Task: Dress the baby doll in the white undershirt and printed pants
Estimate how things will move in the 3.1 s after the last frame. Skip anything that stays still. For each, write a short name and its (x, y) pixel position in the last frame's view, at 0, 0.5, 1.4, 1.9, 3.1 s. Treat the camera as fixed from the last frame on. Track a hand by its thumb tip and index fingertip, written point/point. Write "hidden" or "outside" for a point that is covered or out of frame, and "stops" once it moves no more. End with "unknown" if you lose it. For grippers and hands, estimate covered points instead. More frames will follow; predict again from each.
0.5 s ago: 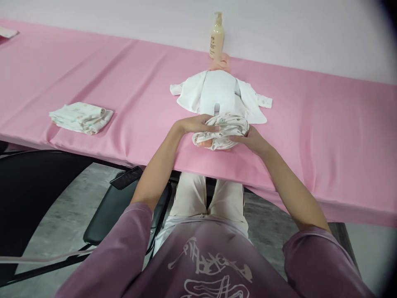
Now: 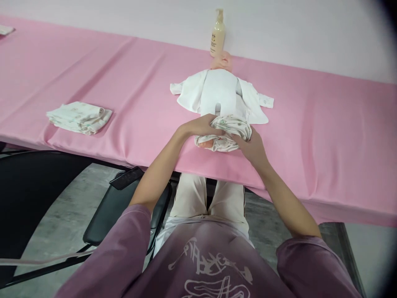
printed baby pants: (228, 131) (231, 138) (226, 138) (222, 127) (220, 131)
baby doll: (220, 84) (220, 84) (220, 84) (222, 65) (222, 65)
left hand: (223, 136)/(224, 132) (223, 140)/(222, 132) (225, 144)/(222, 125) (214, 132)/(219, 122) (205, 135)/(202, 130)
right hand: (228, 134)/(231, 126) (233, 142)/(236, 135) (222, 145)/(230, 132) (228, 135)/(229, 128) (229, 117)/(233, 119)

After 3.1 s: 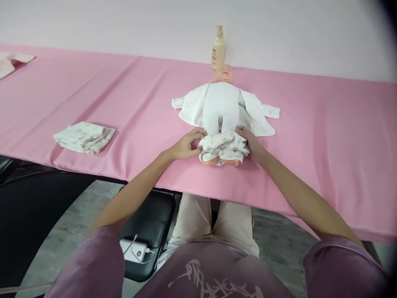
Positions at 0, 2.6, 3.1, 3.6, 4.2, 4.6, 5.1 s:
printed baby pants: (223, 147) (220, 126) (221, 126) (220, 127) (221, 126) (221, 118) (221, 118)
right hand: (232, 132)/(238, 132) (240, 90)/(229, 104) (231, 83)/(235, 95) (240, 91)/(230, 107) (240, 90)/(239, 97) (222, 141)/(220, 137) (221, 149)/(216, 149)

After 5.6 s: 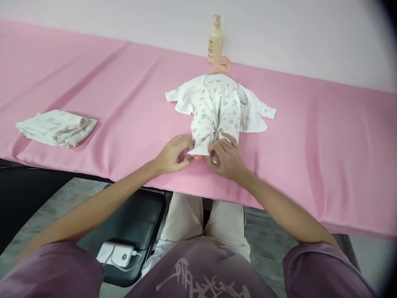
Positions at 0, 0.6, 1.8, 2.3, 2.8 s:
printed baby pants: (215, 114) (216, 117) (218, 118) (214, 125) (213, 127)
left hand: (190, 157)/(190, 154) (188, 159)/(189, 156) (214, 165)/(212, 159) (209, 90)/(204, 84) (204, 86)/(202, 87)
right hand: (209, 154)/(210, 158) (210, 158)/(209, 162) (239, 165)/(248, 168) (221, 88)/(231, 85) (230, 85)/(237, 91)

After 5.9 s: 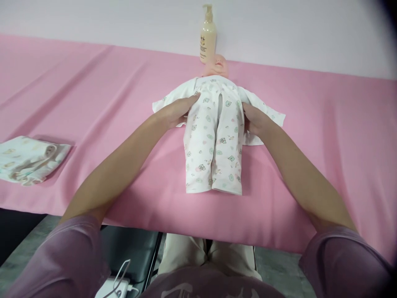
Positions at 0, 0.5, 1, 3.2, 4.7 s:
white baby undershirt: (251, 99) (251, 99) (251, 99) (251, 99) (255, 109)
right hand: (227, 99)/(226, 110) (228, 102)/(233, 108) (232, 102)/(237, 107) (234, 98)/(235, 106) (239, 144)/(239, 135)

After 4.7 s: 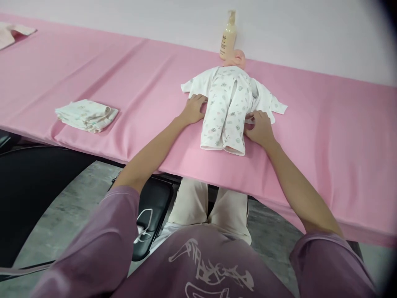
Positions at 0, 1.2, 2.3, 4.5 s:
right hand: (244, 127)/(245, 120) (247, 126)/(247, 125) (250, 126)/(252, 125) unknown

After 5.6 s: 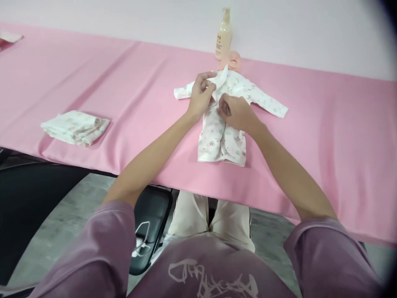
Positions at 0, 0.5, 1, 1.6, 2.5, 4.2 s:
white baby undershirt: (234, 88) (229, 96) (228, 97) (228, 85) (232, 85) (230, 99)
left hand: (228, 76)/(218, 75) (220, 68)/(211, 75) (233, 59)/(227, 65) (222, 105)/(223, 100) (226, 83)/(226, 84) (229, 93)/(228, 93)
right hand: (217, 106)/(223, 107) (245, 81)/(250, 91) (233, 63)/(236, 69) (233, 105)/(229, 94) (224, 105)/(229, 100) (237, 95)/(236, 88)

